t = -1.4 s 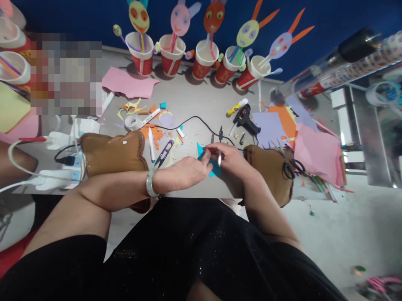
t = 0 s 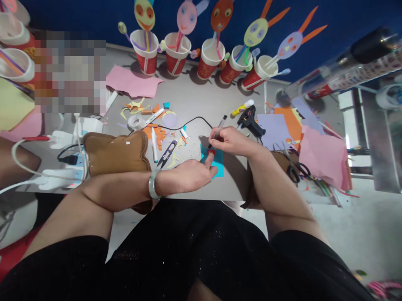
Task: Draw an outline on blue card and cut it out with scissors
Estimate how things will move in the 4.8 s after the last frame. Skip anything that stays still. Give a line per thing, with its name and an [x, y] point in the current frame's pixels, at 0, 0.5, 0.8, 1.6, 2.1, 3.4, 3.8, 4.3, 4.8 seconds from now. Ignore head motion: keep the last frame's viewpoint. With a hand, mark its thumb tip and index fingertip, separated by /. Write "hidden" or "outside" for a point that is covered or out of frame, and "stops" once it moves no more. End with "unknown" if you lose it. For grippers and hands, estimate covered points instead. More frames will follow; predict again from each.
black and clear pen: [217, 131] [233, 140] [240, 153] [225, 179] [222, 179] [233, 164] [228, 162] [234, 164] [228, 162]
left hand: [208, 177]/[210, 170] [204, 174]/[210, 168] [202, 169]/[211, 165] [204, 166]/[212, 156] [203, 167]/[212, 159] [206, 168]/[213, 165] [209, 175]/[211, 176] [200, 171]/[205, 169] [199, 171]/[205, 170]
right hand: [210, 142]/[211, 144] [219, 144]/[221, 147] [223, 151]/[224, 154] [214, 166]/[215, 169] [212, 168]/[211, 170] [221, 156]/[218, 150] [214, 152]/[214, 149] [219, 156]/[218, 150] [215, 155]/[213, 148]

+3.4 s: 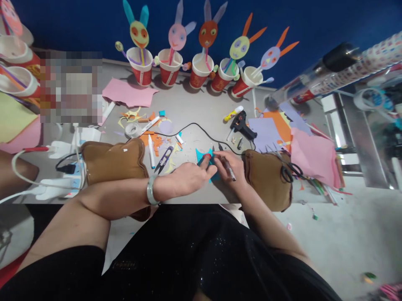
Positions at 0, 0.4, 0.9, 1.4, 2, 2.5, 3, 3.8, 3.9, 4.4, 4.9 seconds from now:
left hand: [202, 172]/[208, 169] [205, 179]/[208, 180] [197, 175]/[202, 173] [196, 175]/[202, 174] [195, 175]/[202, 174] [195, 176]/[200, 174] [195, 175]/[200, 174] [195, 176]/[199, 176] [195, 176]/[199, 176] [199, 173]/[206, 172] [201, 175]/[206, 170]

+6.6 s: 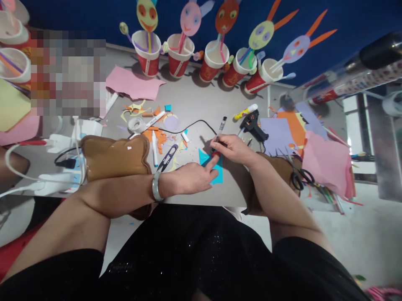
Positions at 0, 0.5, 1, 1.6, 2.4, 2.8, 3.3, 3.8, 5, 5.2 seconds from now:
black and clear pen: [219, 134] [232, 138] [245, 158] [238, 174] [232, 176] [231, 176] [234, 176] [245, 172] [235, 171] [235, 172]
left hand: [210, 185]/[213, 173] [209, 183]/[213, 172] [201, 174]/[212, 167] [203, 171]/[215, 158] [203, 169]/[214, 157] [203, 168]/[214, 157] [203, 167]/[214, 157] [202, 167]/[213, 157] [205, 178]/[206, 176] [204, 177]/[205, 176]
right hand: [211, 144]/[211, 148] [219, 145]/[222, 152] [224, 153]/[224, 156] [222, 162]/[220, 165] [216, 165]/[214, 164] [217, 166]/[214, 166] [221, 165]/[217, 165] [231, 161]/[226, 158] [219, 161]/[220, 156] [220, 161]/[221, 155]

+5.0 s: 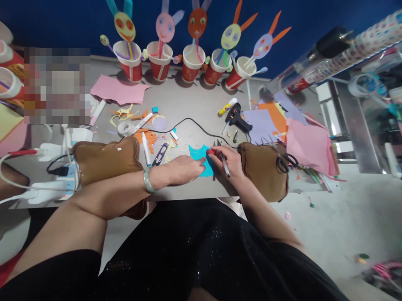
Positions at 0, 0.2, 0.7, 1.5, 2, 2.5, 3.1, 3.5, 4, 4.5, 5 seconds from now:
black and clear pen: [224, 162] [224, 162] [240, 158] [226, 162] [228, 165] [230, 161] [224, 159] [223, 160] [224, 159] [223, 158] [233, 155]
left hand: [198, 172]/[198, 170] [196, 171]/[198, 170] [195, 169]/[196, 169] [194, 169]/[197, 167] [198, 169]/[202, 167] [193, 171]/[199, 171] [191, 173]/[200, 170] [194, 171]/[201, 170] [196, 169]/[202, 169] [193, 168]/[198, 168] [195, 164]/[194, 168]
right hand: [209, 154]/[209, 150] [210, 154]/[210, 149] [228, 145]/[222, 143] [212, 158]/[218, 152] [212, 161]/[218, 159] [212, 158]/[221, 157] [210, 156]/[214, 157] [209, 158]/[214, 155] [209, 157]/[214, 155] [210, 157]/[213, 154] [221, 154]/[227, 147]

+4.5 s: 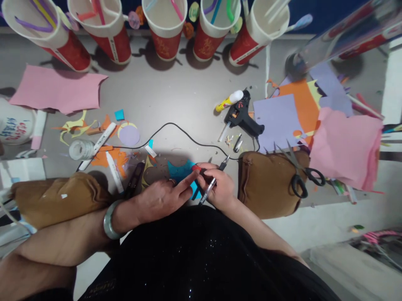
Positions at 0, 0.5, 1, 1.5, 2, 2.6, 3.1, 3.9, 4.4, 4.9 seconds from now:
black and clear pen: [214, 181] [226, 178] [227, 185] [225, 161] [209, 141] [214, 148] [225, 164] [218, 190] [209, 192] [217, 188]
left hand: [176, 190]/[184, 186] [177, 187]/[178, 190] [178, 191]/[180, 190] [180, 192]/[183, 184] [180, 191]/[187, 183] [177, 190]/[188, 184] [175, 189]/[195, 173] stops
right hand: [197, 176]/[200, 175] [211, 173]/[219, 168] [218, 170]/[216, 158] [202, 162]/[206, 161] [195, 155]/[197, 157] [198, 157]/[202, 158] [204, 163]/[209, 169] [201, 182]/[201, 183] [194, 183]/[195, 185] [202, 181]/[200, 181]

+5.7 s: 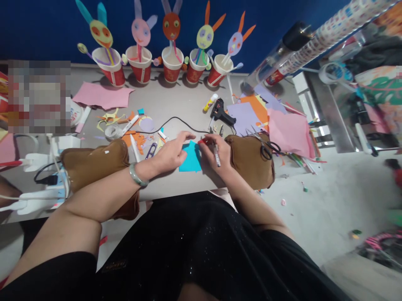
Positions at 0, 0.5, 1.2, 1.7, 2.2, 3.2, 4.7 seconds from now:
black and clear pen: [216, 153] [216, 149] [198, 133] [209, 137] [207, 140] [210, 150] [209, 143]
blue card piece: [190, 158] [190, 158] [190, 158] [190, 158] [190, 158] [189, 156] [170, 139]
small red cap: [201, 143] [206, 140] [191, 111] stops
left hand: [181, 151]/[192, 137] [172, 139]/[178, 125] [177, 141]/[181, 132] [186, 162]/[186, 145] [186, 161]/[187, 146] [180, 151]/[186, 140] [163, 132]/[172, 118]
right hand: [202, 143]/[203, 137] [203, 143]/[204, 136] [194, 127]/[188, 122] [205, 133]/[198, 129] [202, 134]/[195, 131] [201, 149]/[198, 144] [201, 144]/[201, 144]

